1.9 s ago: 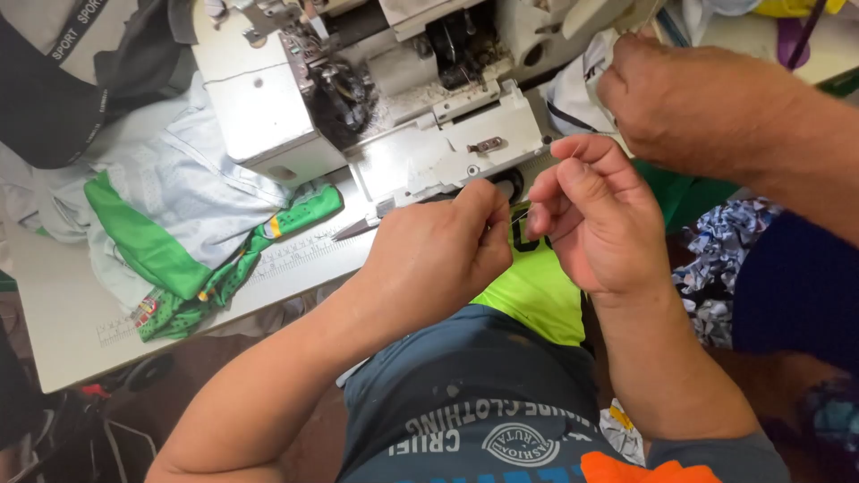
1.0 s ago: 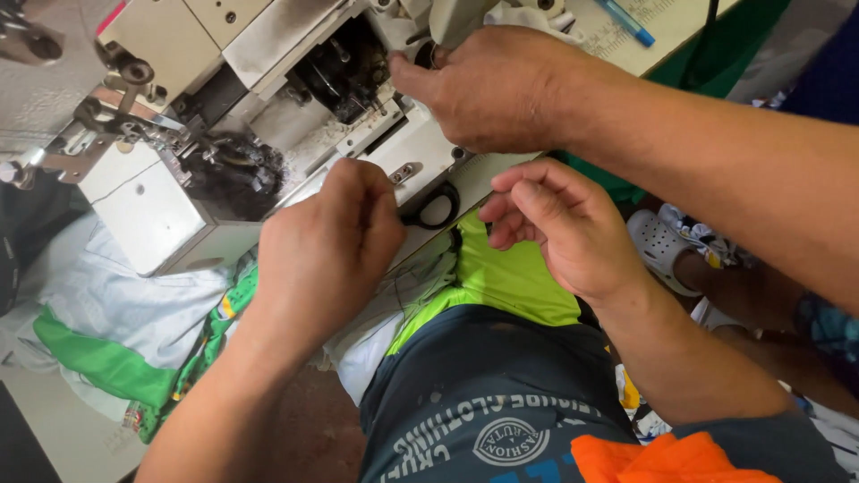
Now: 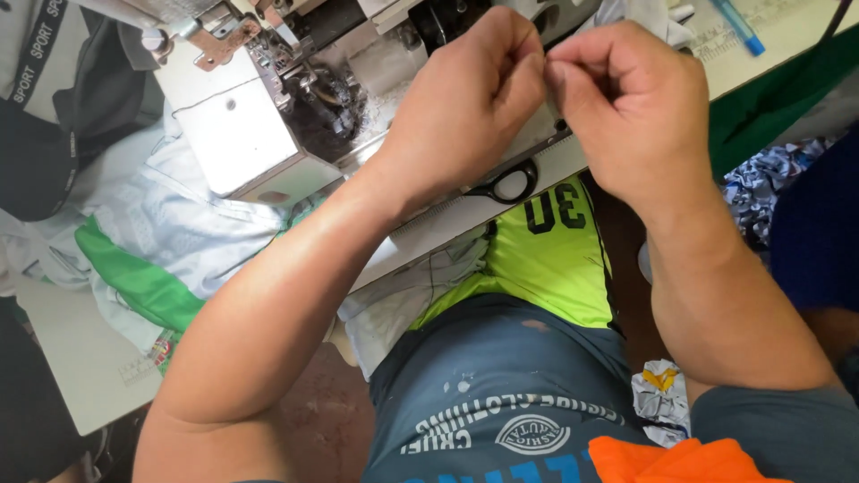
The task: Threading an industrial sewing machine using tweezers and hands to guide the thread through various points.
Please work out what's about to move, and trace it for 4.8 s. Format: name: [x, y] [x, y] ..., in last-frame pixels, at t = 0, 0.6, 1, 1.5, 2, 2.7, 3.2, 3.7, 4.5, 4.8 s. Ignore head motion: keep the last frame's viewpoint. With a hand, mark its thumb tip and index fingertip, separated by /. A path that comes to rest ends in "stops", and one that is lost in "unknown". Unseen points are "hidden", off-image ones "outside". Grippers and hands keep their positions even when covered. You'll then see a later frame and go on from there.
thin white thread: [546, 59] [540, 10] [535, 10] hidden hidden hidden hidden hidden hidden hidden
left hand: [531, 68]/[522, 75] outside/[527, 15] [518, 2]/[526, 10] outside/[514, 7] [377, 38]/[379, 79] [448, 215]/[434, 221] [441, 205]/[428, 213] [442, 193]/[429, 201] [446, 175]/[431, 186] [469, 106]/[458, 124]
right hand: [546, 64]/[550, 62] [565, 19]/[568, 16] [556, 19]/[546, 20] [544, 9]/[560, 19] [557, 3]/[568, 22] outside/[540, 50] [522, 47]/[497, 13] [556, 4]/outside [563, 6]/[559, 10] [558, 8]/[556, 22]

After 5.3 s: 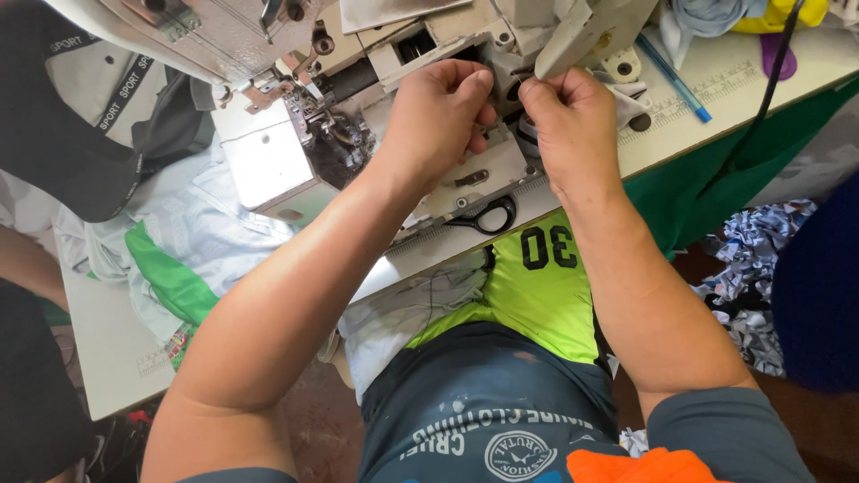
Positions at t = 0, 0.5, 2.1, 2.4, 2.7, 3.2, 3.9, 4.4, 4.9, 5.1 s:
metal tweezers: hidden hidden hidden hidden hidden [636, 126] [592, 156] [567, 147] [544, 139] [553, 152]
thin white thread: [507, 81] [515, 73] hidden hidden [420, 164] [424, 159] [442, 158] [453, 158] hidden hidden
left hand: [487, 74]/[496, 85] [503, 63]/[510, 82] [409, 170]/[407, 184] [394, 171]/[399, 182] [402, 168]/[411, 173] [403, 154]/[406, 158] [424, 139]/[421, 160] [431, 144]/[429, 168] [418, 134]/[417, 163] [409, 144]/[416, 166]

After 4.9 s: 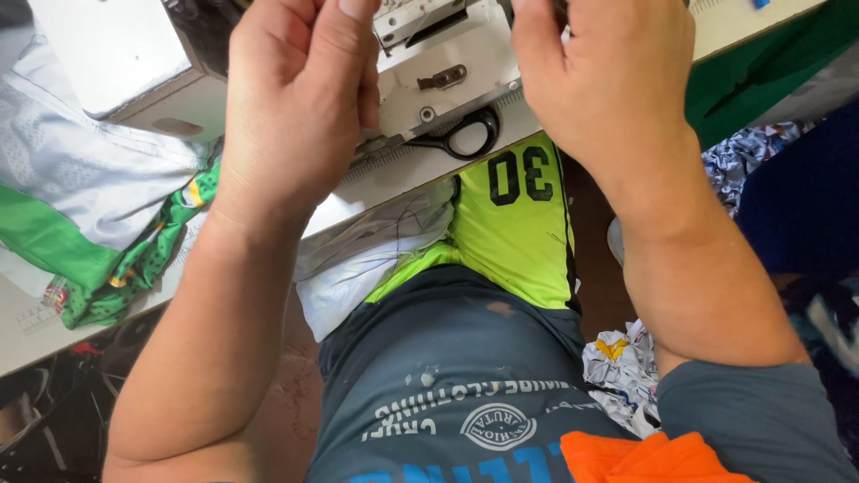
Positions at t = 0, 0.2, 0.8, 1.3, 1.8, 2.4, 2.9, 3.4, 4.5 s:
metal tweezers: [560, 13] [575, 34] [557, 80] [558, 95] [546, 109] [565, 92] [482, 18] [471, 12] [471, 10]
thin white thread: hidden hidden hidden hidden hidden [436, 15] outside outside hidden
left hand: outside/[362, 40] [349, 2]/[363, 46] [379, 2]/outside [365, 3]/[375, 1] [366, 10]/[383, 14] [386, 3]/outside outside outside outside
right hand: outside/[551, 7] [557, 37]/[566, 23] [554, 109]/[556, 90] [553, 128]/[556, 104] [543, 138]/[545, 116] [558, 118]/[561, 81] [496, 53]/[484, 4] [491, 50]/[480, 14] [489, 45]/[474, 14]

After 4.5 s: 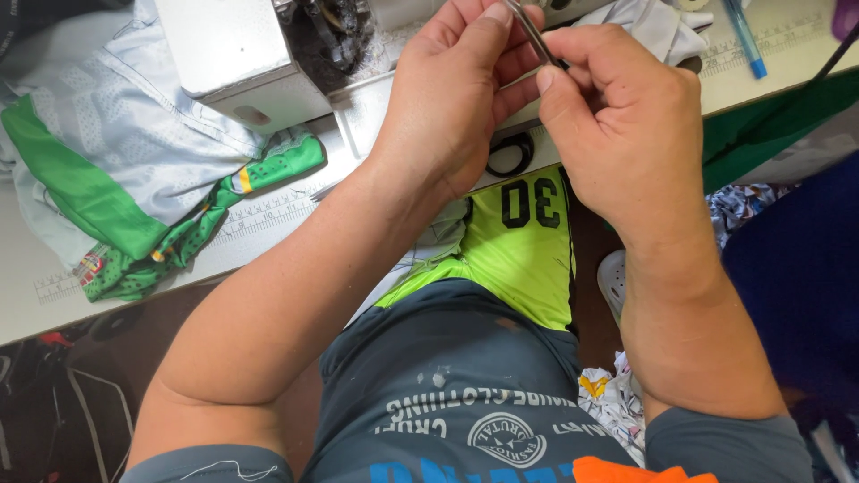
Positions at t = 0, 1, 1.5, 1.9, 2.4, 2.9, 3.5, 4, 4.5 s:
metal tweezers: [540, 44] [548, 47] outside outside outside outside outside outside outside
left hand: [507, 12]/[515, 15] [492, 5]/outside [440, 77]/[452, 50] [428, 206]/[446, 179] [436, 219]/[453, 204] [435, 225]/[452, 216] outside outside outside
right hand: [550, 74]/[542, 48] [548, 56]/[537, 33] [600, 7]/outside outside outside outside outside outside outside

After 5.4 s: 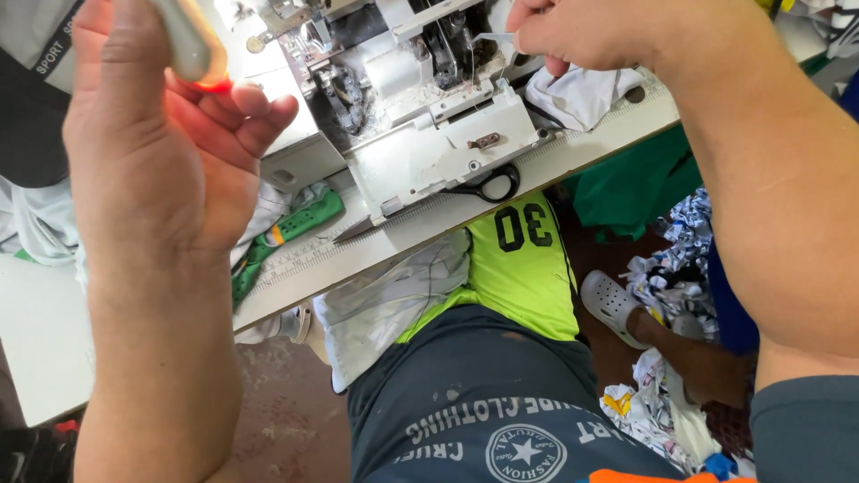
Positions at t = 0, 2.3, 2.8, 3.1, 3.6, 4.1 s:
metal tweezers: [502, 39] hidden hidden hidden [525, 67] [581, 100]
small beige work lamp: [191, 38] [88, 21] [88, 21] [88, 38] hidden hidden
left hand: [129, 1]/outside [42, 45]/[120, 19] [46, 59]/[146, 14] [93, 104]/[168, 90] [429, 109]/[426, 94] [437, 51]/[413, 93]

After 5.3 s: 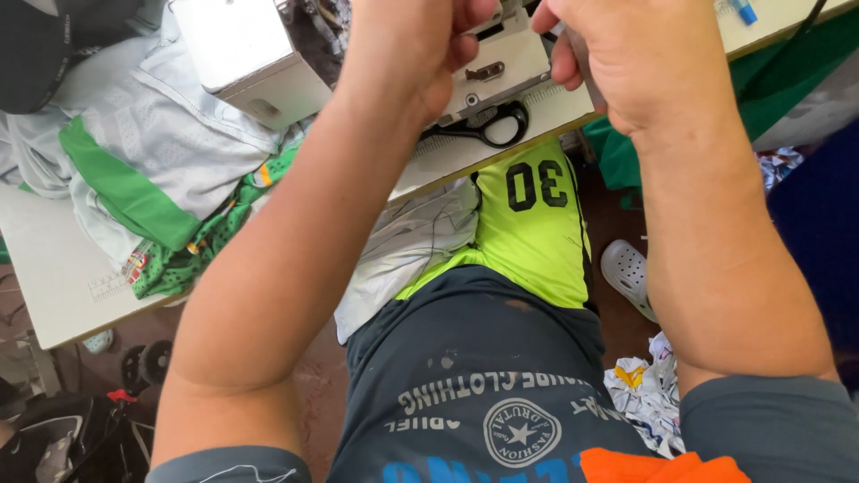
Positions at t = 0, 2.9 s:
right hand: outside/[545, 34] [510, 4]/[506, 36]

